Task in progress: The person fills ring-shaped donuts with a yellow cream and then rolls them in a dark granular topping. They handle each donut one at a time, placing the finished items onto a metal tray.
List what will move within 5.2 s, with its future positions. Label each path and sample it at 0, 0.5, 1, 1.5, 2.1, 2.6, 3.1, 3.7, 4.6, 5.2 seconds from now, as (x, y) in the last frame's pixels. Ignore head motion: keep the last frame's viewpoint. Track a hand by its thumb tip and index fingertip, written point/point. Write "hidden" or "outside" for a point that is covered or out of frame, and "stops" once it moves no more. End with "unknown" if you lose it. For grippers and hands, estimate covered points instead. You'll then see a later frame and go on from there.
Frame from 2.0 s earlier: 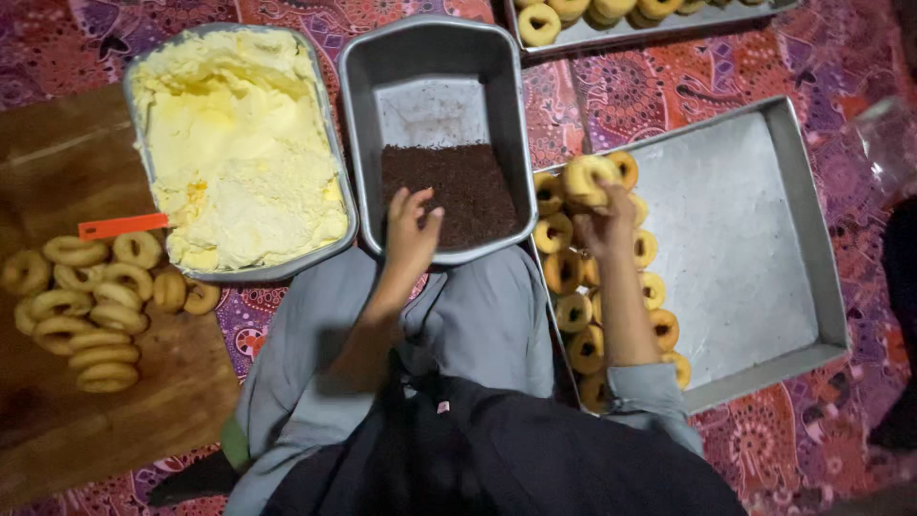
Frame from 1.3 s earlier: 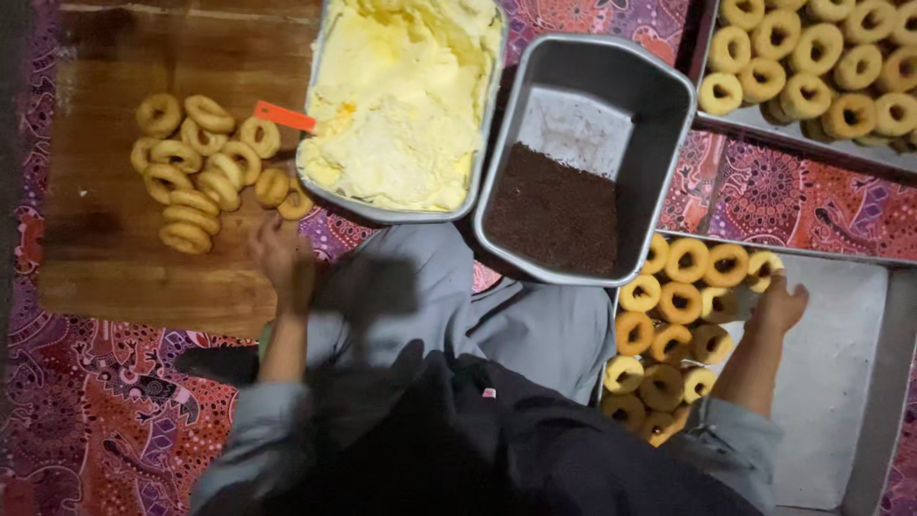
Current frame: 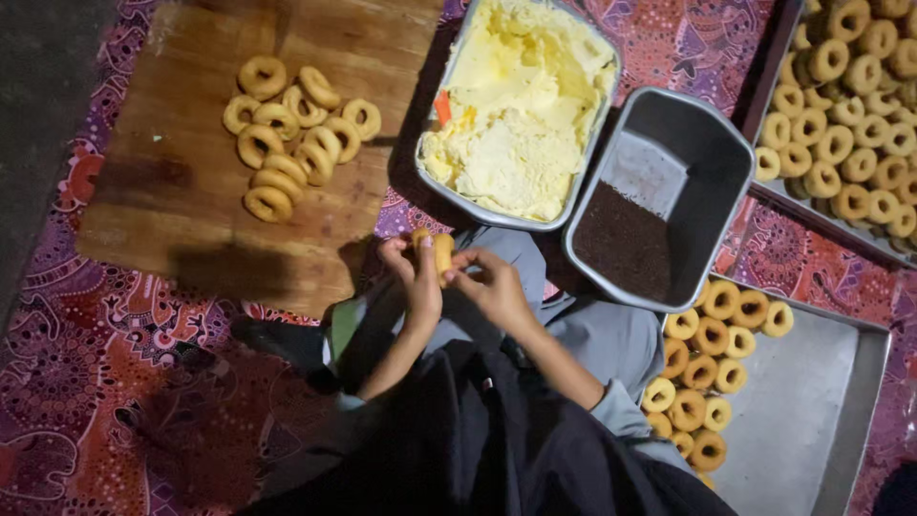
golden ring donut: (443, 255) (436, 207) (444, 207) (518, 211) (644, 243) (646, 213) (772, 301) (793, 308) (794, 318) (794, 318)
golden ring donut: (423, 247) (423, 232) (427, 231) (473, 221) (600, 221) (575, 216) hidden hidden hidden hidden
golden ring donut: (285, 169) (285, 169) (285, 169) (285, 169) (285, 169) (285, 169) (285, 169) (285, 169) (350, 237) (454, 218)
golden ring donut: (277, 183) (277, 183) (277, 183) (277, 183) (277, 183) (277, 183) (277, 183) (277, 183) (330, 241) (421, 258)
left hand: (420, 239)/(406, 238) (397, 213)/(424, 202) (405, 218)/(430, 202) (460, 222)/(475, 206) (618, 224)/(612, 218) (592, 211)/(606, 206) (627, 239)/(624, 224) (320, 271)/(314, 266) (334, 239)/(335, 221) (399, 236)/(417, 235)
right hand: (454, 277)/(456, 264) (445, 229)/(444, 209) (461, 225)/(461, 204) (520, 238)/(524, 219) (670, 248)/(667, 239) (652, 238)/(668, 226) (776, 315)/(767, 305) (798, 305)/(803, 319) (505, 253)/(507, 231) (453, 244)/(456, 217)

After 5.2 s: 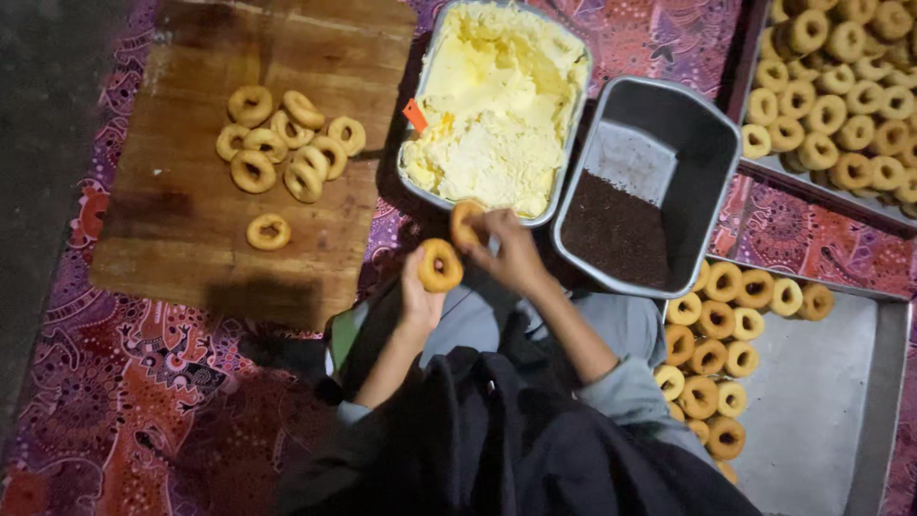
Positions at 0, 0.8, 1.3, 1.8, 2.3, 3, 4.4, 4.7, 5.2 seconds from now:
golden ring donut: (467, 224) (436, 237) (502, 207) (644, 241) (685, 215) (858, 315) (847, 304) stops
golden ring donut: (438, 267) (423, 255) (458, 240) (622, 230) (629, 222) hidden hidden hidden hidden
pale ring donut: (302, 181) (302, 181) (302, 181) (302, 181) (302, 181) (302, 181) (392, 239) (449, 244) (448, 185)
pale ring donut: (311, 163) (311, 163) (311, 163) (311, 163) (311, 163) (311, 163) (396, 264) (422, 276) (411, 248)
left hand: (415, 248)/(433, 246) (404, 237)/(424, 231) (424, 233)/(449, 222) (603, 233)/(593, 231) (594, 215)/(610, 213) (580, 235)/(583, 213) (376, 254)/(367, 236) (401, 250)/(407, 253) (380, 234)/(409, 226)
right hand: (468, 250)/(469, 224) (453, 253)/(446, 238) (488, 242)/(486, 224) (639, 246)/(640, 237) (670, 242)/(675, 226) (868, 321)/(859, 315) (465, 252)/(463, 229) (444, 260)/(451, 234) (443, 212)/(441, 192)

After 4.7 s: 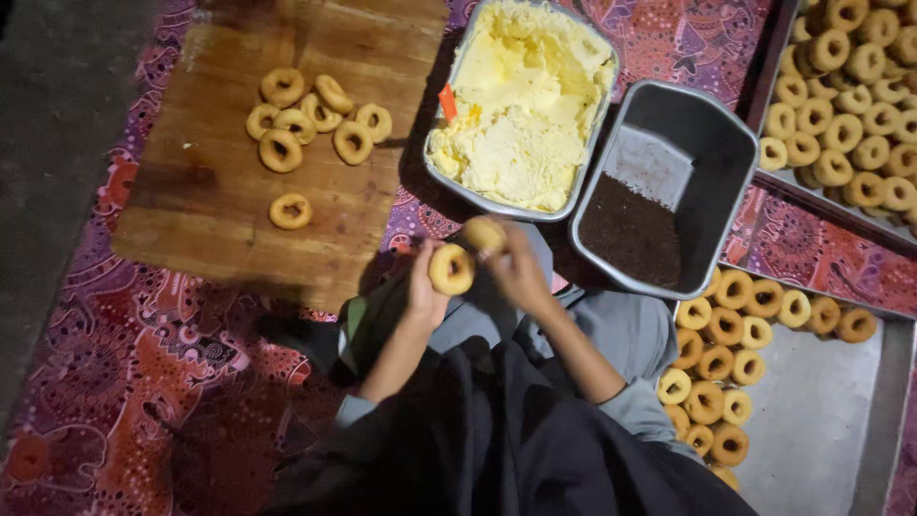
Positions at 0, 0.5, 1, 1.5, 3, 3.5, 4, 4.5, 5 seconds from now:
pale ring donut: (484, 236) (485, 180) (454, 215) (487, 221) (723, 255) (904, 329) (883, 316) stops
pale ring donut: (451, 268) (439, 241) (438, 238) (457, 231) (704, 261) (877, 330) hidden hidden hidden
pale ring donut: (372, 122) (372, 122) (372, 122) (372, 122) (372, 122) (372, 122) (372, 122) (372, 122) (492, 257)
golden ring donut: (352, 142) (352, 142) (352, 142) (352, 142) (352, 142) (352, 142) (352, 142) (335, 139) (464, 296)
left hand: (430, 242)/(435, 246) (408, 225)/(436, 219) (417, 225)/(447, 218) (438, 226)/(459, 215) (647, 229)/(644, 206) (373, 254)/(369, 242) (337, 260)/(331, 257) (373, 153)/(349, 136) (445, 269)/(456, 263)
right hand: (477, 253)/(484, 227) (476, 206)/(475, 187) (470, 233)/(464, 219) (493, 255)/(486, 235) (732, 268)/(717, 260) (916, 325)/(913, 318) (880, 326)/(900, 331) (719, 323)/(724, 305) (488, 249)/(484, 240)

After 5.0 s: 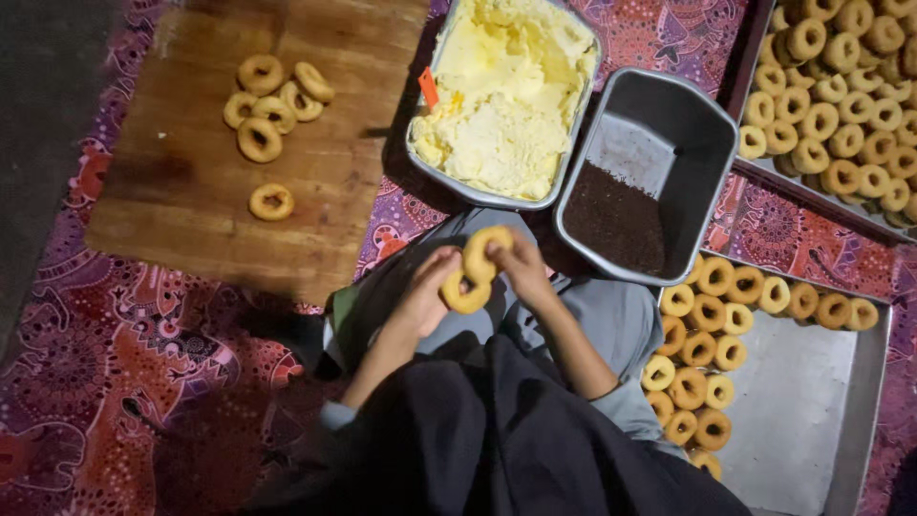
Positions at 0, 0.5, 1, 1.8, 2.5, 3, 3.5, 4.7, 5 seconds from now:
pale ring donut: (489, 251) (499, 162) (489, 169) (437, 215) (531, 215) (650, 243) (656, 208) (722, 316) (722, 316)
golden ring donut: (464, 288) (437, 246) (439, 228) (426, 238) (516, 231) (615, 215) (628, 220) hidden hidden
golden ring donut: (259, 139) (259, 139) (259, 139) (259, 139) (259, 139) (259, 139) (259, 139) (259, 139) (181, 125)
golden ring donut: (272, 115) (272, 115) (272, 115) (272, 115) (272, 115) (272, 115) (272, 115) (272, 115) (211, 102)
left hand: (444, 262)/(455, 256) (408, 230)/(436, 227) (436, 235)/(437, 222) (410, 226)/(431, 212) (500, 219)/(511, 216) (604, 218)/(603, 213) (613, 209)/(624, 203) (204, 168)/(155, 165) (255, 120)/(196, 100)
right hand: (488, 241)/(482, 233) (489, 191)/(487, 180) (498, 183)/(490, 170) (459, 238)/(451, 225) (550, 231)/(550, 219) (669, 249)/(665, 238) (664, 219)/(686, 202) (638, 215)/(661, 204) (540, 195)/(550, 180)

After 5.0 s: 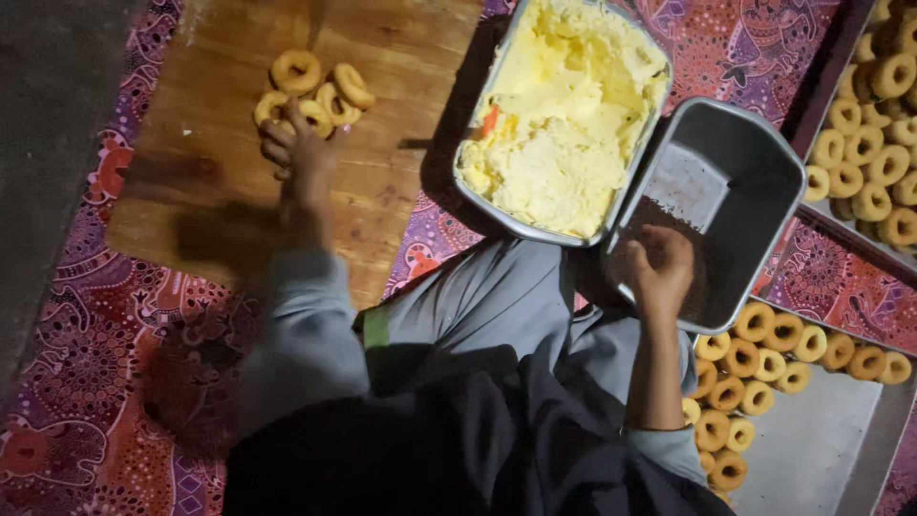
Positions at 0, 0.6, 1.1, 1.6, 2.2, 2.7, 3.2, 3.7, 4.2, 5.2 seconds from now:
golden ring donut: (281, 140) (508, 321) (518, 302) (535, 192) (486, 236) (481, 242) (506, 244) (657, 248) (696, 280) (813, 382)
golden ring donut: (311, 119) (499, 351) (500, 316) (475, 256) (467, 258) (465, 265) (478, 248) (579, 267) (657, 240) hidden
left hand: (346, 135)/(290, 109) (473, 327)/(502, 284) (485, 284)/(511, 274) (445, 239)/(479, 239) (445, 241)/(475, 231) (448, 239)/(471, 230) (451, 245)/(474, 230) (552, 254)/(571, 248) (644, 245)/(642, 246) (620, 271)/(625, 255)
right hand: (635, 249)/(649, 235) (510, 335)/(507, 293) (527, 310)/(533, 275) (519, 219)/(529, 199) (497, 260)/(495, 242) (498, 266)/(493, 247) (518, 283)/(511, 262) (655, 268)/(659, 257) (724, 295)/(723, 278) (831, 389)/(843, 411)

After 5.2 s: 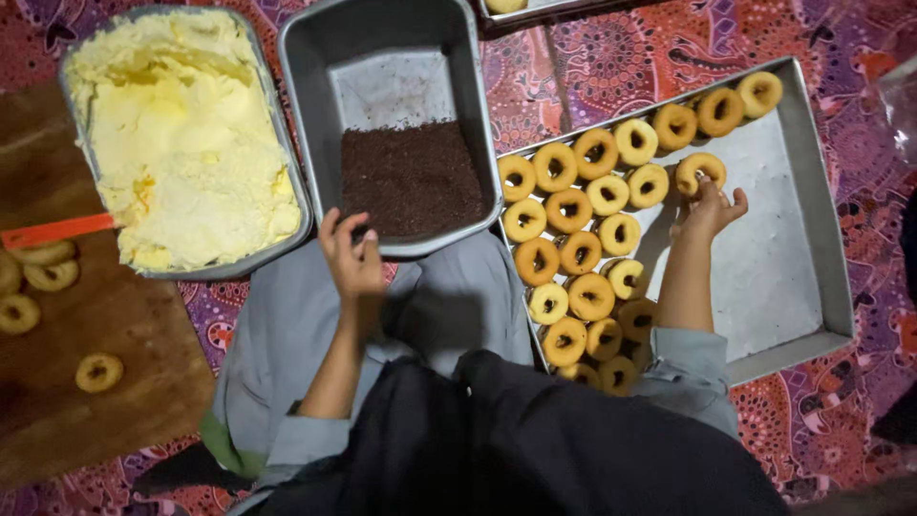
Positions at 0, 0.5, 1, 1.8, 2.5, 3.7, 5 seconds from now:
golden ring donut: (701, 173) (649, 191) (649, 191) (649, 191) (649, 191) (649, 191) hidden
golden ring donut: (43, 251) (43, 251) outside (111, 404) (94, 357) (318, 220) (650, 172)
pale ring donut: (50, 274) (50, 274) (32, 284) (207, 365) (193, 335) (301, 258) (627, 182)
left hand: (369, 238)/(364, 221) (161, 343)/(147, 340) (63, 273)/outside (188, 360)/(209, 335) (169, 329)/(191, 304) (286, 250)/(308, 246) (260, 238)/(259, 221)
right hand: (707, 175)/(741, 185) (667, 208)/(686, 211) (335, 250)/(334, 239) (178, 420)/(147, 388) (161, 350)/(135, 339) (328, 227)/(327, 213) (656, 183)/(662, 185)

